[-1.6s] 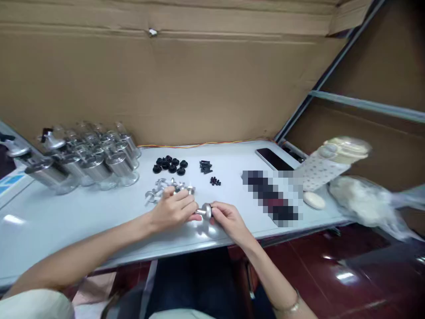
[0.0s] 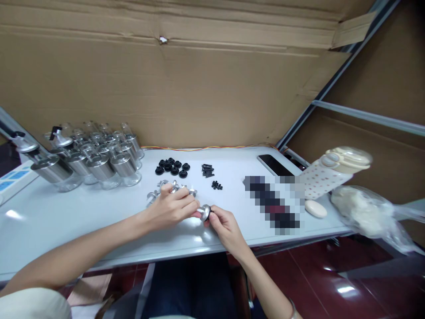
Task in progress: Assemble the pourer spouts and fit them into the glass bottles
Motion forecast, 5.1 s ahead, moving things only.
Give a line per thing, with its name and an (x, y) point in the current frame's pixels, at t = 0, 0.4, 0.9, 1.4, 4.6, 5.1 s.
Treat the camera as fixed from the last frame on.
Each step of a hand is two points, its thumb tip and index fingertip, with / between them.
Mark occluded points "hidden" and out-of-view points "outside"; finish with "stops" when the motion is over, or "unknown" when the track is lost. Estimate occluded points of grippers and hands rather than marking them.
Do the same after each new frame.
silver metal pourer spout: (204, 212) (201, 215) (195, 215) (196, 222) (181, 209) (181, 209)
black ribbed stopper: (209, 213) (209, 216) (206, 218) (220, 197) (191, 176) (191, 176)
glass bottle with steel sleeve: (80, 165) (80, 165) (80, 165) (80, 165) (76, 167) (91, 202)
silver metal pourer spout: (62, 140) (62, 140) (62, 140) (62, 140) (60, 142) (64, 176)
black pourer flip lid: (54, 132) (54, 132) (54, 132) (54, 132) (57, 135) (51, 169)
left hand: (201, 212)/(193, 206) (200, 210)/(190, 213) (196, 199)/(178, 214) (191, 205)/(187, 227) (68, 144)/(59, 138) (72, 180)/(70, 171)
right hand: (207, 211)/(206, 226) (206, 218)/(204, 223) (200, 223)/(197, 218) (222, 203)/(219, 192) unknown

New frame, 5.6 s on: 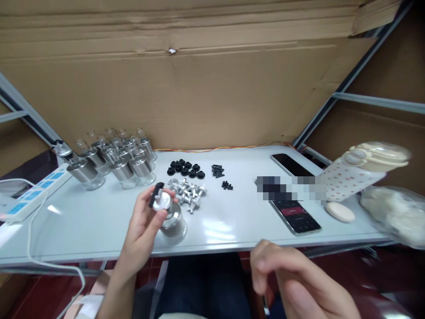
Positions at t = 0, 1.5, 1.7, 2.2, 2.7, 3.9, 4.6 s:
glass bottle with steel sleeve: (171, 222) (213, 222) (213, 222) (214, 221) (214, 220) (101, 171) (105, 173)
silver metal pourer spout: (162, 201) (216, 209) (215, 209) (215, 212) (259, 204) (234, 210) (233, 213)
black ribbed stopper: hidden hidden hidden hidden (245, 200) (228, 209) (227, 212)
black pourer flip lid: (156, 194) (221, 201) (220, 202) (218, 212) (277, 213) hidden hidden
left hand: (162, 207)/(161, 190) (229, 214)/(221, 196) (226, 213)/(221, 200) (225, 211)/(220, 218) (234, 215)/(222, 215) (98, 148)/(95, 149) (121, 148)/(115, 140)
right hand: (275, 264)/(252, 260) (214, 213)/(213, 196) (215, 217)/(215, 196) (215, 220)/(214, 201) (252, 205)/(264, 207) (239, 201)/(234, 205) (236, 203)/(230, 210)

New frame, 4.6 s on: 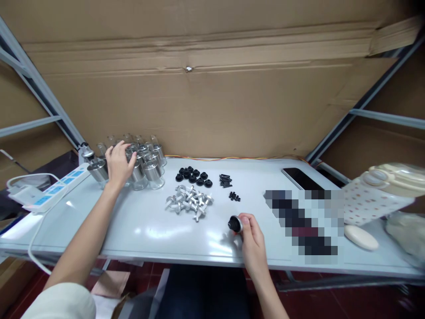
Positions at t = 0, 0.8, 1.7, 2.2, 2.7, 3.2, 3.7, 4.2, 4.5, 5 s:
silver metal pourer spout: (239, 225) (237, 225) (215, 229) (214, 230) (216, 234) (216, 227) (216, 227) (217, 225) (217, 229) (217, 222)
black ribbed stopper: (233, 223) (230, 224) (220, 236) (213, 244) (214, 243) (215, 243) (214, 243) hidden hidden hidden
black pourer flip lid: hidden hidden (222, 220) (217, 222) (223, 222) (227, 197) (230, 179) (227, 179) (227, 179) hidden
small black spout plug: hidden hidden hidden hidden (214, 223) (214, 218) (214, 217) (216, 213) (215, 216) (215, 210)
left hand: (136, 152)/(131, 145) (155, 157)/(155, 149) (223, 233)/(220, 245) (226, 244)/(216, 248) (227, 249)/(219, 250) (226, 243)/(219, 244) (226, 243)/(220, 245) (224, 242)/(223, 238) (223, 246)/(223, 240) (222, 237)/(214, 234)
right hand: (243, 215)/(236, 222) (241, 217)/(235, 225) (219, 226)/(211, 230) (218, 226)/(210, 220) (228, 215)/(220, 224) (232, 196)/(233, 201) (233, 179)/(231, 180) (217, 209)/(214, 223) (214, 212)/(210, 227) (215, 207)/(212, 218)

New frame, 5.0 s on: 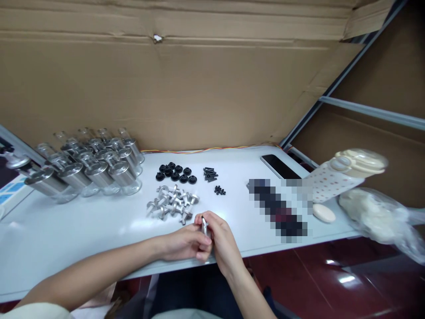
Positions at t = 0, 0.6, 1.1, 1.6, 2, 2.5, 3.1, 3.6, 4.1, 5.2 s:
silver metal pourer spout: (205, 228) (205, 228) (206, 230) (207, 234) (207, 234) (208, 227) (213, 221) (210, 216) (213, 233) (216, 232)
black ribbed stopper: hidden hidden hidden hidden hidden (205, 235) (206, 222) (212, 220) (216, 229) (222, 229)
small black spout plug: (203, 218) (204, 218) (222, 207) (235, 199) (229, 194) stops
left hand: (212, 245)/(203, 240) (209, 246)/(206, 242) (213, 255)/(210, 241) (216, 253)/(213, 239) (217, 253)/(215, 239) (214, 243)/(209, 230) (205, 211)/(213, 232) (207, 213)/(209, 224) (213, 240)/(205, 244) (213, 229)/(205, 242)
right hand: (202, 212)/(199, 223) (203, 212)/(199, 224) (208, 209)/(204, 219) (232, 198)/(235, 201) (229, 200)/(227, 192) (228, 202)/(225, 191) (209, 218)/(200, 216) (215, 219)/(211, 212) (217, 216)/(217, 235) (223, 217)/(222, 237)

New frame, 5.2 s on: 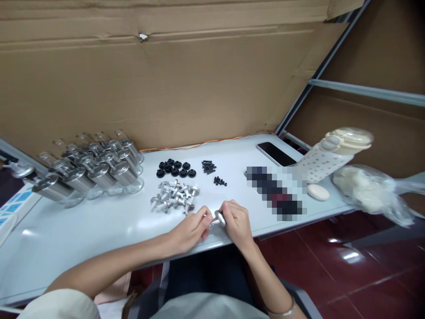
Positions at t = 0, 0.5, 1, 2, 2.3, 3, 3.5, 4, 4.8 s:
silver metal pourer spout: (217, 219) (215, 216) (219, 227) (212, 215) (188, 193) hidden hidden hidden hidden
black ribbed stopper: (222, 215) (220, 213) (229, 229) (220, 211) (224, 195) (201, 174) (189, 171) stops
pile of silver pourer spouts: (175, 197) (175, 197) (175, 197) (175, 197) (175, 197) (180, 197) (184, 197) (182, 202) (179, 205)
left hand: (214, 216)/(208, 228) (214, 223)/(204, 231) (220, 217)/(203, 234) (210, 219)/(200, 223) (187, 198)/(173, 207) (180, 196)/(179, 185) (185, 211)/(188, 186) (181, 216)/(185, 183) (181, 216)/(181, 180)
right hand: (223, 204)/(224, 223) (219, 200)/(224, 221) (233, 230)/(222, 227) (217, 197)/(223, 217) (224, 192)/(218, 201) (206, 178)/(202, 172) (193, 172)/(187, 168) (202, 177)/(197, 168) (191, 202)/(193, 185)

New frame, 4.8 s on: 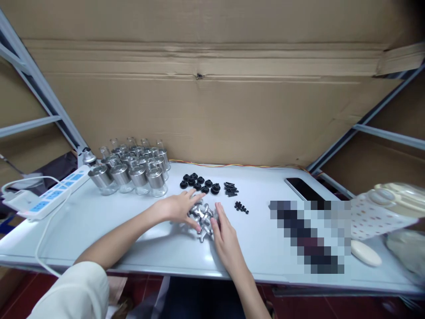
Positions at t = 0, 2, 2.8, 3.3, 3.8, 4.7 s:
steel-sleeved glass bottle with pourer: (102, 177) hidden (222, 236) (229, 246) (230, 246) (232, 254)
right hand: (212, 219)/(214, 203) (234, 225)/(235, 207) (239, 243)/(248, 212) (222, 235)/(223, 228) (223, 227)/(225, 238) (236, 232)/(232, 230)

